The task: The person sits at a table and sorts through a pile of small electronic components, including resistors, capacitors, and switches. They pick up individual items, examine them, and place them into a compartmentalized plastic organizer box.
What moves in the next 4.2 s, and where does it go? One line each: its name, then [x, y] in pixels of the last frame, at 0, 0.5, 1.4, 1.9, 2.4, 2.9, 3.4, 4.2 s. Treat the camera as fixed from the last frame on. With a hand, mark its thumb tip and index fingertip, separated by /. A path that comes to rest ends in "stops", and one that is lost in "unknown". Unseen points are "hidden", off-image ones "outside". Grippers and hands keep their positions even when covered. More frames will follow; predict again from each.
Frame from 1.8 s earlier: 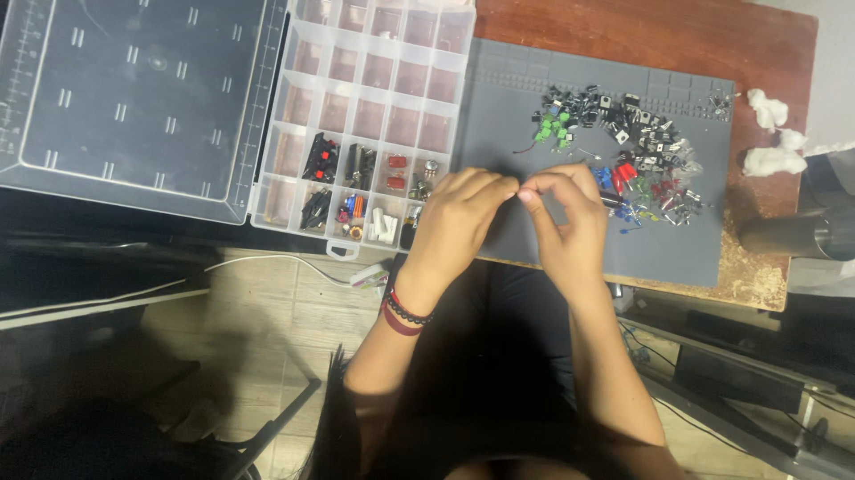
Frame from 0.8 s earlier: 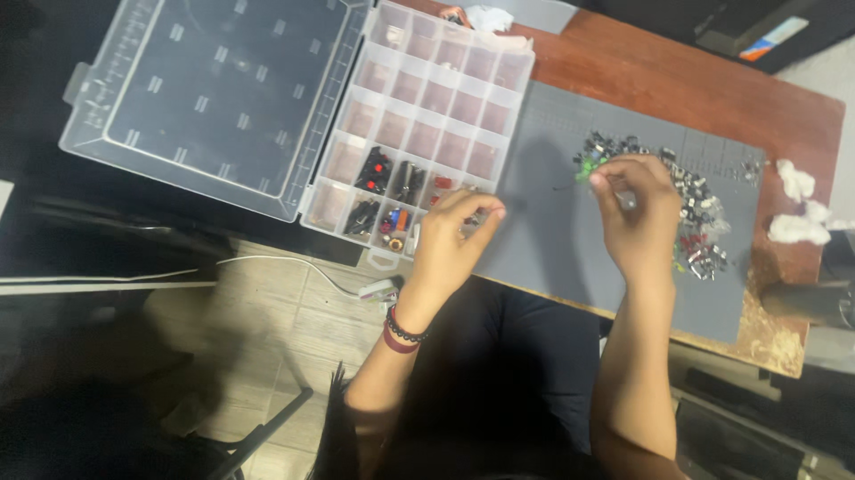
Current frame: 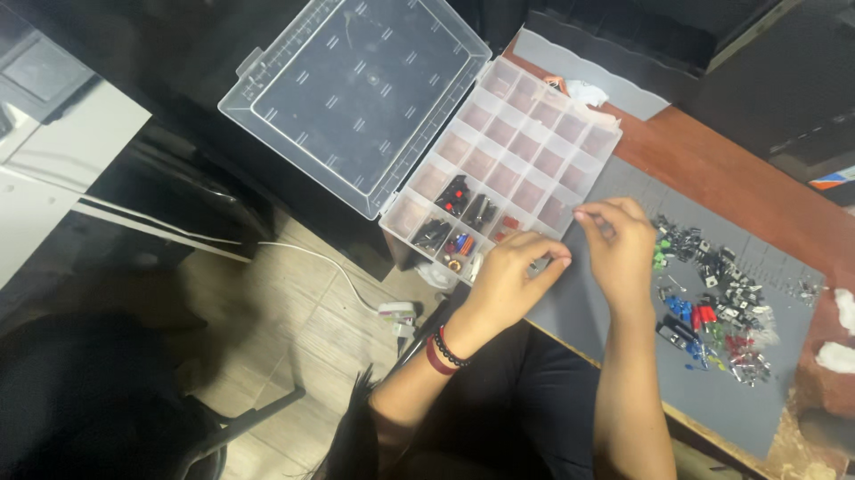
small resistor with wire leads: hidden hidden hidden [697, 288] [647, 287] [641, 289] [658, 291] [655, 290]
left hand: [566, 259]/[570, 255] [600, 281]/[605, 277] [659, 310]/[663, 308] [650, 298]/[654, 290] [642, 281]/[645, 280] [636, 281]/[638, 280] [650, 291]/[659, 285] [652, 299]/[654, 290]
right hand: [576, 215]/[577, 212] [582, 216]/[580, 210] [692, 294]/[701, 288] [701, 287]/[702, 286] [642, 295]/[658, 285] [647, 293]/[642, 291] [667, 289]/[651, 294] [661, 287]/[658, 289]

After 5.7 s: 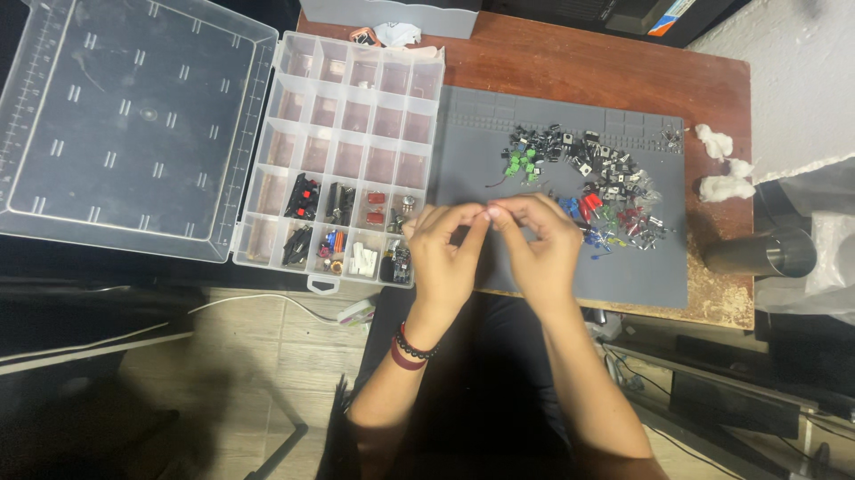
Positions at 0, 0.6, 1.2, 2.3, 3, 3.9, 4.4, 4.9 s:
small resistor with wire leads: [486, 209] [497, 210] [488, 205] [470, 212] [440, 208] [447, 209] [461, 207] [458, 209]
left hand: [489, 216]/[487, 213] [498, 217]/[500, 209] [491, 219]/[487, 210] [474, 220]/[477, 217] [437, 218]/[439, 208] [447, 214]/[451, 222] [454, 210]/[462, 220] [453, 215]/[459, 224]
right hand: [492, 205]/[492, 203] [507, 195]/[491, 205] [490, 208]/[483, 201] [474, 208]/[467, 208] [443, 194]/[429, 196] [452, 196]/[445, 210] [461, 192]/[456, 204] [458, 196]/[454, 203]

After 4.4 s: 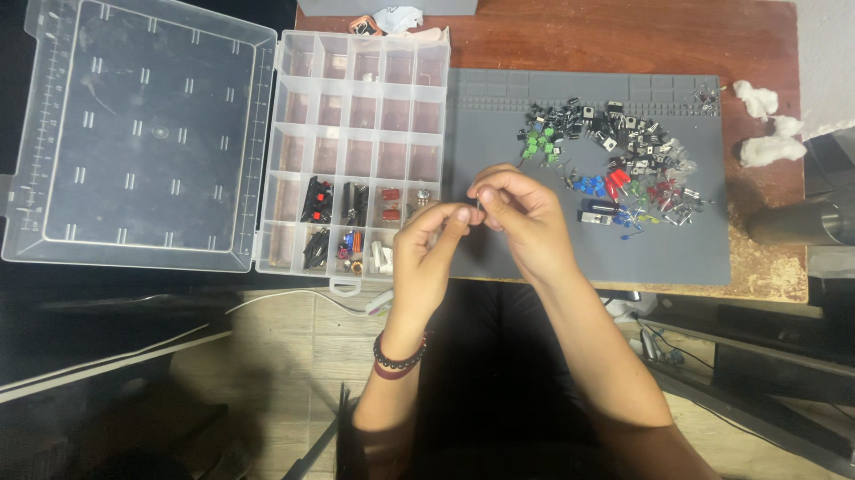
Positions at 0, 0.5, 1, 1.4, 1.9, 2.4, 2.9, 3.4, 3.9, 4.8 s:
small resistor with wire leads: [478, 204] [475, 205] [469, 201] [463, 202] [431, 205] [425, 147] [429, 158] [432, 168] stops
left hand: [471, 207]/[481, 217] [471, 211]/[478, 220] [472, 210]/[473, 201] [465, 213]/[461, 208] [438, 217]/[434, 209] [422, 222]/[420, 216] [450, 218]/[447, 210] [510, 222]/[506, 214] [511, 229]/[509, 223] [508, 201]/[511, 187]
right hand: [478, 186]/[474, 198] [474, 191]/[471, 198] [464, 194]/[469, 196] [465, 183]/[463, 194] [432, 196]/[430, 188] [431, 146]/[430, 135] [463, 157]/[462, 153] [562, 179]/[558, 175] [545, 167]/[547, 164] [524, 183]/[517, 183]

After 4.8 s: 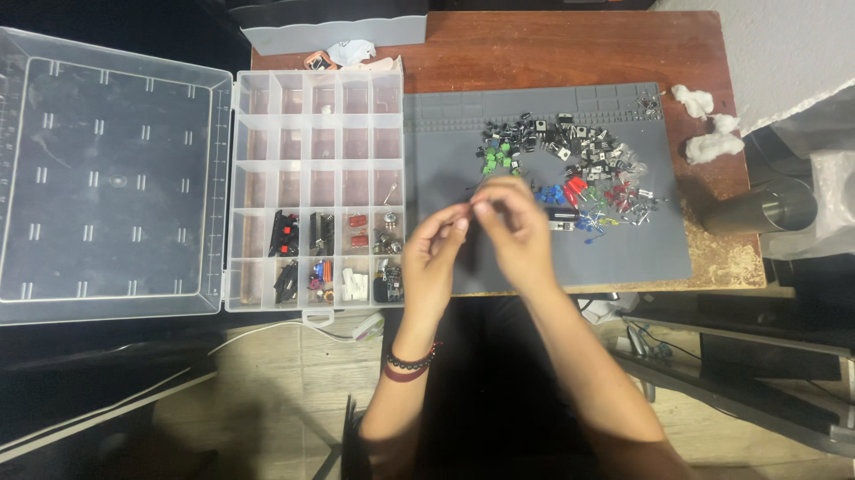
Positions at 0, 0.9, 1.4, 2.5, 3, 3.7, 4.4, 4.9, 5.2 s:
small resistor with wire leads: [470, 205] [469, 207] [475, 213] [476, 219] [472, 218] [454, 219] [460, 218] stops
left hand: [466, 218]/[467, 204] [465, 211]/[468, 210] [470, 214]/[476, 211] [470, 221]/[473, 214] [463, 224]/[463, 214] [447, 214]/[444, 216] [452, 216]/[455, 213] [458, 218]/[460, 213] [462, 220]/[462, 216]
right hand: [478, 200]/[472, 200] [476, 203]/[473, 202] [478, 205]/[470, 213] [477, 213]/[475, 215] [482, 210]/[479, 209] [459, 220]/[458, 214] [463, 218]/[462, 212] [473, 215]/[470, 212] [473, 220]/[471, 215]

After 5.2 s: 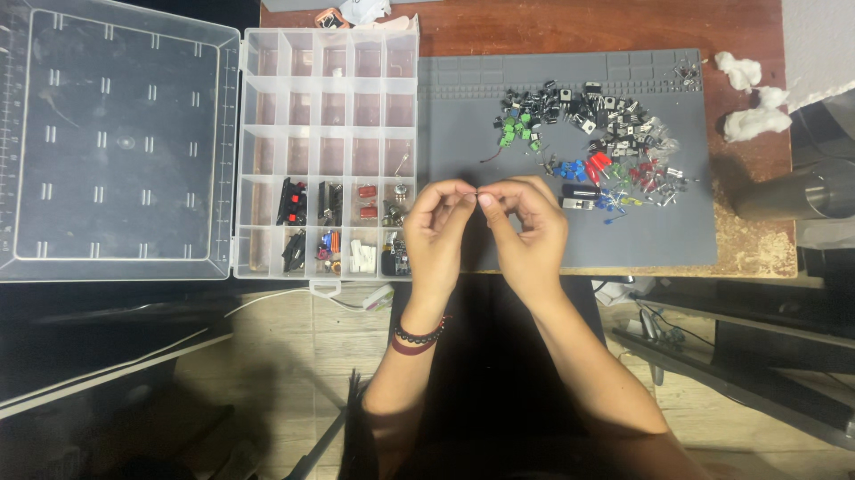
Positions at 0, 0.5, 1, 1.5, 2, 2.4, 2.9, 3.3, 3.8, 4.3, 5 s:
small resistor with wire leads: [477, 193] [475, 194] [480, 191] [490, 185] [483, 188] [485, 186] [483, 192] [475, 196] [466, 169] [395, 152] hidden
left hand: [473, 193]/[473, 189] [471, 193]/[470, 187] [476, 195]/[474, 186] [483, 198]/[483, 191] [483, 192]/[476, 183] [488, 192]/[481, 173] [479, 194]/[476, 188] [470, 199]/[467, 194] [388, 213]/[417, 221] [352, 213]/[382, 240] [448, 197]/[463, 228]
right hand: [485, 194]/[483, 188] [483, 193]/[479, 192] [490, 189]/[482, 191] [512, 184]/[505, 186] [491, 185]/[489, 184] [492, 185]/[487, 184] [482, 190]/[478, 193] [482, 197]/[475, 200] [481, 166]/[480, 168] [401, 157]/[400, 150] [532, 168]/[532, 160]

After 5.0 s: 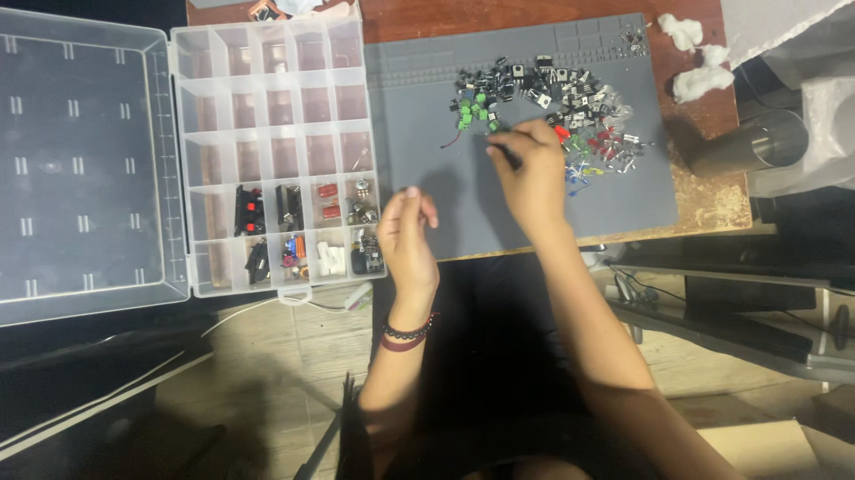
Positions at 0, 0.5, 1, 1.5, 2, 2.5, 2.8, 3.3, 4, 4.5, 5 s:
small dark component with wire leads: hidden hidden [452, 162] [447, 174] [460, 169] [462, 171] [469, 176] [468, 172] [451, 178] [436, 183] [437, 181]
left hand: [409, 188]/[429, 218] [424, 180]/[443, 208] [447, 164]/[445, 158] [435, 168]/[443, 164] [455, 176]/[452, 161] [459, 177]/[458, 168] [466, 182]/[466, 173] [455, 179]/[463, 168] [445, 180]/[440, 171] [434, 188]/[431, 181] [421, 187]/[429, 178]
right hand: [492, 149]/[491, 141] [488, 138]/[489, 137] [459, 164]/[459, 162] [451, 171]/[452, 173] [470, 160]/[467, 170] [470, 167]/[465, 166] [474, 169]/[476, 170] [483, 160]/[484, 172] [457, 172]/[457, 201] [444, 179]/[440, 183] [446, 172]/[443, 182]

